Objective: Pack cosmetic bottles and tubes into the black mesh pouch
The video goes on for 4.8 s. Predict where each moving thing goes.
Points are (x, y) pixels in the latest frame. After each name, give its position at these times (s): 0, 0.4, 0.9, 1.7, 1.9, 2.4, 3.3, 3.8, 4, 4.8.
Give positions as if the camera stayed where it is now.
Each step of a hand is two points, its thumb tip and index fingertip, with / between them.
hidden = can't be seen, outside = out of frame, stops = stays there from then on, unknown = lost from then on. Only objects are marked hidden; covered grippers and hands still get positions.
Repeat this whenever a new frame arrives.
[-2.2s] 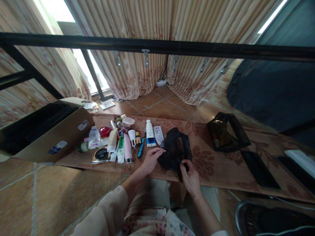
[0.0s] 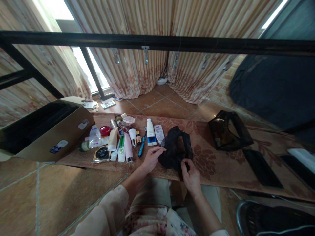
black mesh pouch: (176, 149) (176, 149) (177, 149) (184, 142) (189, 143) (188, 146) (188, 142) (186, 142) (187, 144) (186, 147)
left hand: (164, 150)/(166, 151) (164, 150)/(166, 151) (165, 157)/(166, 150) (170, 165)/(178, 150) (170, 163)/(174, 148) (142, 159)/(145, 151) (151, 157)/(150, 153) (132, 161)/(129, 151) (136, 160)/(132, 149) (150, 154)/(148, 152)
right hand: (183, 162)/(181, 163) (183, 163)/(181, 163) (184, 163)/(182, 162) (179, 165)/(175, 154) (183, 163)/(183, 154) (181, 164)/(180, 158) (181, 161)/(181, 164) (181, 162)/(182, 166) (181, 161)/(182, 165) (182, 166)/(181, 168)

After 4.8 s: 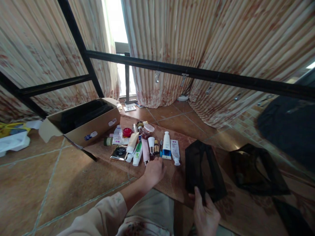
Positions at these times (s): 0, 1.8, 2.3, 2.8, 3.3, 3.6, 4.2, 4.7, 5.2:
black mesh pouch: (204, 170) (201, 169) (201, 167) (200, 171) (205, 174) (206, 175) (201, 172) (201, 168) (199, 162)
round pink container: (149, 128) (159, 142) (186, 161) (204, 166) (195, 170) hidden hidden hidden hidden
left hand: (164, 166)/(162, 163) (155, 134)/(164, 140) (191, 163)/(187, 159) (204, 166)/(203, 162) (197, 167)/(196, 167) (199, 166)/(200, 170) (175, 190)/(182, 174) (189, 191)/(189, 170) (184, 184)/(188, 170)
right hand: (196, 190)/(193, 192) (191, 187)/(191, 185) (192, 185)/(187, 182) (191, 184)/(187, 180) (197, 195)/(199, 185) (201, 200)/(202, 189) (214, 204)/(215, 195) (201, 197)/(201, 191) (196, 189)/(198, 184)

